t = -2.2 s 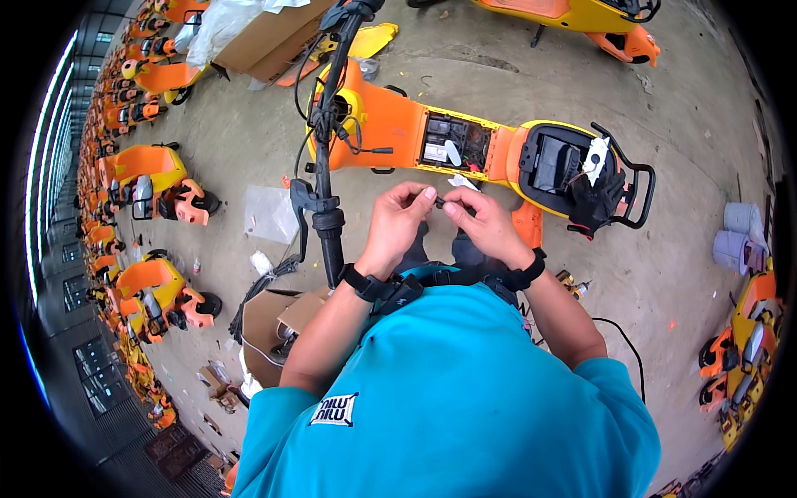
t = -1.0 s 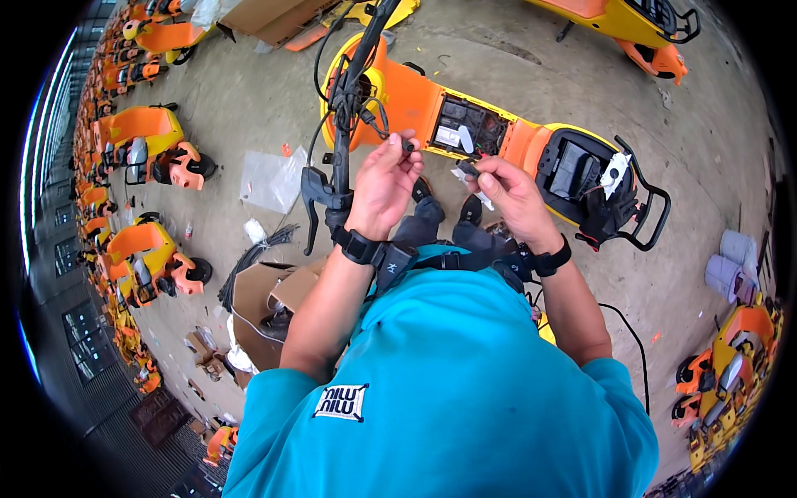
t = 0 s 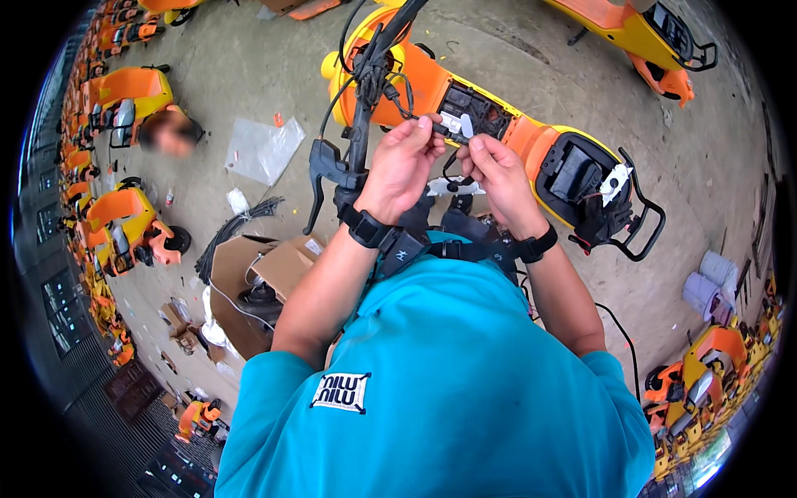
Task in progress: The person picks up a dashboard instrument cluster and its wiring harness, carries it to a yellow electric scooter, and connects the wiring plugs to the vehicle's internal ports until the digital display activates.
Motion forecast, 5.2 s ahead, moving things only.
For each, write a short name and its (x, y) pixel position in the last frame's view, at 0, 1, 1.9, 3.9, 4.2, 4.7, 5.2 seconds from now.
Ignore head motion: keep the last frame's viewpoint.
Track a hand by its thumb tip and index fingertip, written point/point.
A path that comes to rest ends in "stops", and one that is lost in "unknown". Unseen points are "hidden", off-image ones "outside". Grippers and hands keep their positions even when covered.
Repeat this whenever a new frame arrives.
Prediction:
oval black dashboard display with white back and cable: (451, 188) (446, 185) hidden (447, 165) (444, 167) (454, 147) (513, 190)
black scooter wiring lead with plug: (437, 128) (442, 128) (453, 135) (451, 141) (451, 140) (443, 123) (414, 115)
left hand: (422, 118)/(439, 120) (429, 119)/(441, 121) (437, 124)/(450, 124) (437, 125)/(444, 125) (438, 123)/(446, 123) (444, 144)/(445, 130) (473, 146)/(488, 160)
right hand: (476, 141)/(459, 156) (474, 141)/(460, 155) (478, 139)/(454, 138) (467, 140)/(461, 155) (465, 137)/(458, 152) (503, 108)/(468, 122) (553, 154)/(547, 151)

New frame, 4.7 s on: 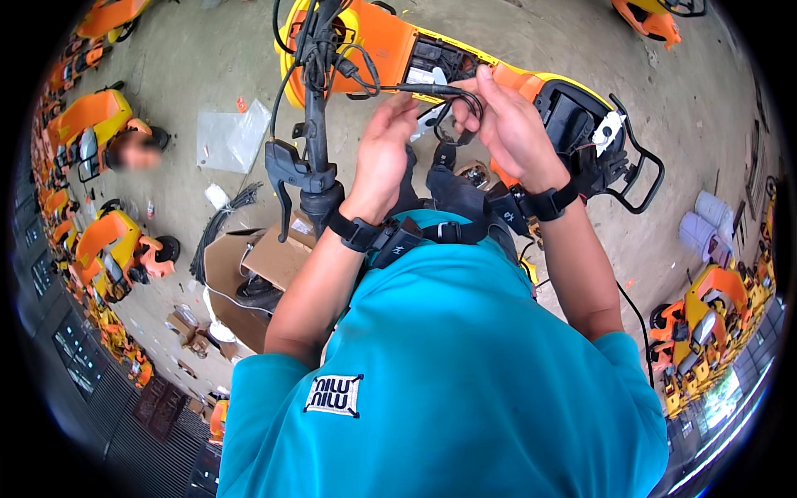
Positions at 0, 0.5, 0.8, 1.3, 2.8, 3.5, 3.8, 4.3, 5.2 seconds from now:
oval black dashboard display with white back and cable: (430, 121) (502, 156) (529, 147) (558, 139) (409, 193) (470, 216) (506, 181) (545, 179) (477, 167)
black scooter wiring lead with plug: (413, 88) (378, 88) stops
left hand: (417, 116)/(417, 98) (452, 112)/(470, 125) (454, 115)/(471, 131) (444, 121)/(449, 165) (396, 231)/(408, 208) (451, 253)/(457, 232) (492, 220)/(489, 200) (426, 169)/(425, 160) (463, 183)/(458, 178)
right hand: (484, 69)/(443, 88) (545, 114)/(536, 108) (494, 151)/(492, 133) (559, 128)/(573, 102) (623, 149)/(620, 152) (494, 194)/(475, 176) (559, 164)/(518, 159) (560, 161)/(550, 149) (483, 122)/(480, 113)

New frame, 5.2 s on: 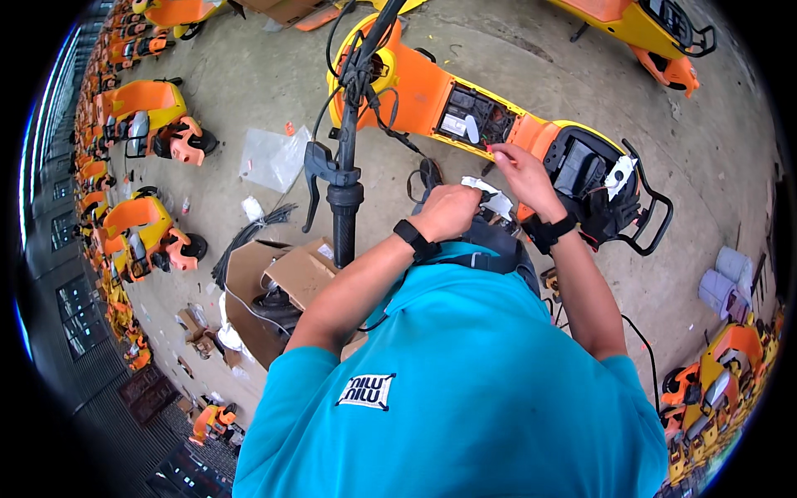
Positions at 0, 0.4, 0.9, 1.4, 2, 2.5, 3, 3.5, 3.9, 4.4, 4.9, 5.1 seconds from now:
oval black dashboard display with white back and cable: (488, 197) (468, 189) (438, 179) hidden hidden hidden (480, 100) (463, 64) (475, 73) (474, 78) (475, 89) (495, 88)
black scooter wiring lead with plug: (394, 134) (403, 131) (412, 132) (424, 132) (431, 132) (434, 126) (431, 124) (426, 122) (431, 118) (434, 130) stops
left hand: (474, 210)/(470, 206) (446, 192)/(446, 183) (406, 125)/(429, 125) (412, 122)/(433, 130) (424, 125)/(443, 130) (419, 134)/(431, 120) (422, 133)/(421, 125) (418, 130)/(408, 121) (414, 132)/(408, 122) (414, 142)/(408, 131) (415, 146)/(408, 131) (414, 148)/(407, 135)
right hand: (495, 156)/(495, 150) (434, 150)/(424, 152) (430, 139)/(424, 152) (439, 140)/(433, 156) (452, 139)/(445, 159) (446, 131)/(453, 134) (444, 128)/(461, 138) (435, 140)/(458, 143) (442, 135)/(464, 135) (443, 148)/(465, 152) (445, 143)/(467, 152) (444, 135)/(465, 158)

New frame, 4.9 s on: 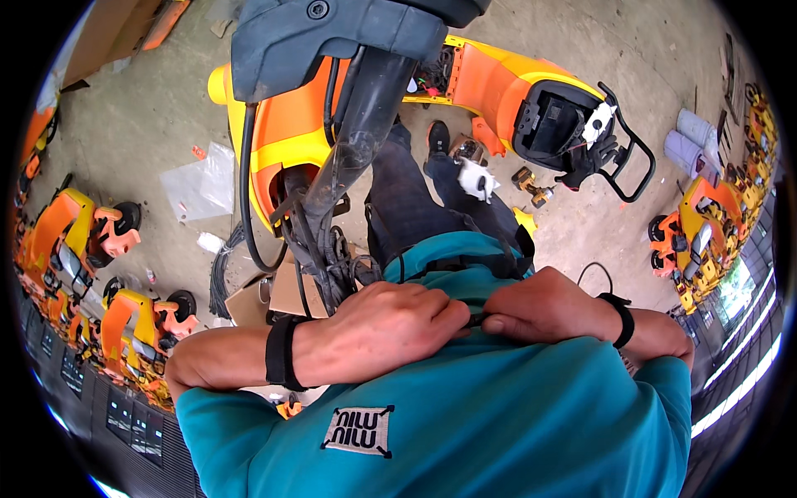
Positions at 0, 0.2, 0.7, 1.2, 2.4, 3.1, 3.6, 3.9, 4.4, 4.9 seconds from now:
oval black dashboard display with white back and cable: (477, 181) (506, 175) (464, 169) (564, 165) (574, 299) (607, 264) (606, 194) (598, 142) (594, 150) (594, 150)
oval black dashboard display with white back and cable: (598, 124) (598, 124) (598, 124) (598, 124) (598, 124) (598, 124) (598, 124) (598, 124) (586, 112) (618, 150)
black scooter wiring lead with plug: (472, 321) (473, 322) hidden hidden (435, 261) stops
left hand: (454, 339)/(439, 323) (453, 339)/(438, 324) (439, 338)/(428, 329) (440, 304)/(457, 266) (638, 287)/(634, 277) (624, 266)/(618, 252) (570, 230)/(564, 214) (540, 230)/(537, 218) (508, 240)/(502, 226) (523, 233)/(524, 216)
right hand: (485, 332)/(503, 319) (485, 332)/(502, 323) (517, 319)/(531, 327) (615, 247)/(590, 252) (651, 258)/(650, 239) (619, 275)/(628, 247) (631, 200)/(627, 188) (618, 148)/(619, 145) (570, 119)/(566, 124) (629, 150)/(627, 158)

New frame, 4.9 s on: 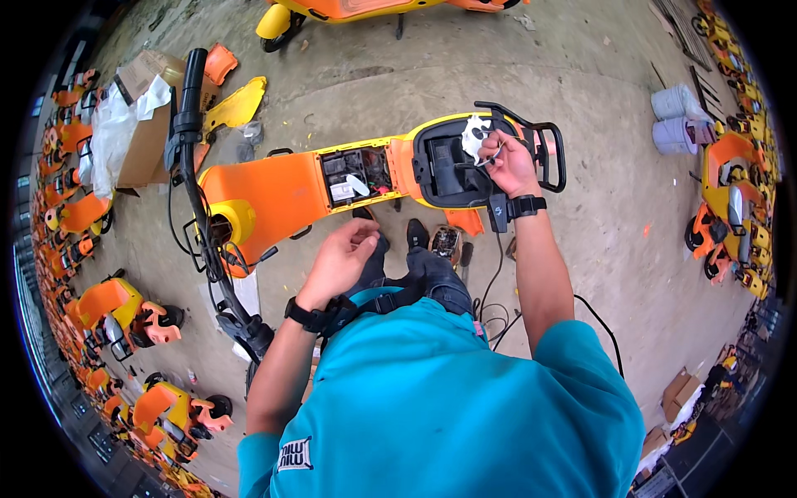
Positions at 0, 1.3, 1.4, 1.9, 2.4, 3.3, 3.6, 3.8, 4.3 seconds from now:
oval black dashboard display with white back and cable: (476, 137) (372, 225) (359, 237) (366, 270) (322, 253) (281, 223) (261, 215) (256, 214) (248, 223)
left hand: (373, 240)/(376, 228) (371, 264)/(362, 251) (368, 265)/(359, 252) (332, 260)/(347, 269) (275, 259)/(274, 238) (259, 268)/(259, 254) stops
right hand: (498, 131)/(497, 139) (375, 267)/(358, 243) (373, 265)/(356, 244) (371, 271)/(367, 260) (342, 272)/(333, 261) (295, 260)/(292, 245) (283, 256)/(280, 243) stops

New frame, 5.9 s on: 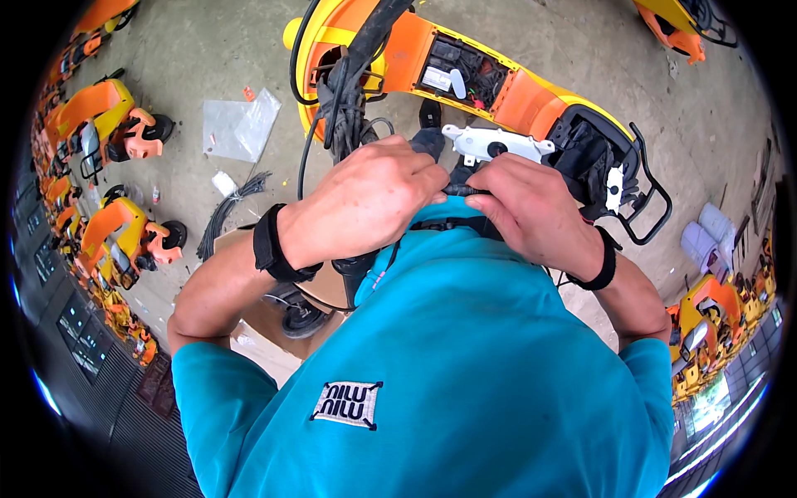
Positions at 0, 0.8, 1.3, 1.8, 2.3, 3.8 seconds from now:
oval black dashboard display with white back and cable: (497, 146) (495, 127) (468, 124) (525, 120) (529, 138) (533, 187)
black scooter wiring lead with plug: (451, 189) (455, 182) (466, 185) (453, 232) (453, 232) hidden
left hand: (430, 203)/(436, 187) (436, 199)/(442, 178) (432, 188)/(447, 174) (481, 182)/(473, 145) (493, 184)/(506, 136) (483, 239)/(496, 171)
right hand: (474, 203)/(482, 188) (481, 192)/(488, 171) (478, 137)/(461, 122) (538, 150)/(543, 126) (555, 170)/(578, 144) (499, 226)/(601, 125)

